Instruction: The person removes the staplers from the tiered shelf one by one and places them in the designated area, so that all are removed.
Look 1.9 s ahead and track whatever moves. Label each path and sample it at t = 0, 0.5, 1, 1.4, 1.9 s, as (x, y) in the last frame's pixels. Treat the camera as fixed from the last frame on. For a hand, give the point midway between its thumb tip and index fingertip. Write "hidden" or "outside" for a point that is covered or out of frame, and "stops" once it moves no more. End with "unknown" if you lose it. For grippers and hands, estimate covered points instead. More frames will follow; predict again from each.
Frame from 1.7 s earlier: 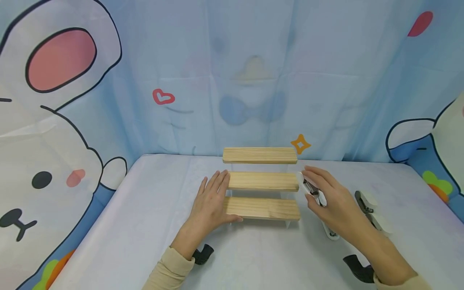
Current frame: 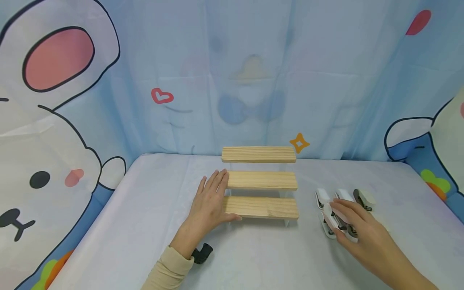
small white stapler: (335, 217) (336, 231) (336, 242) (338, 248) hidden
right hand: (340, 214) (341, 228) (339, 239) (339, 245) unknown

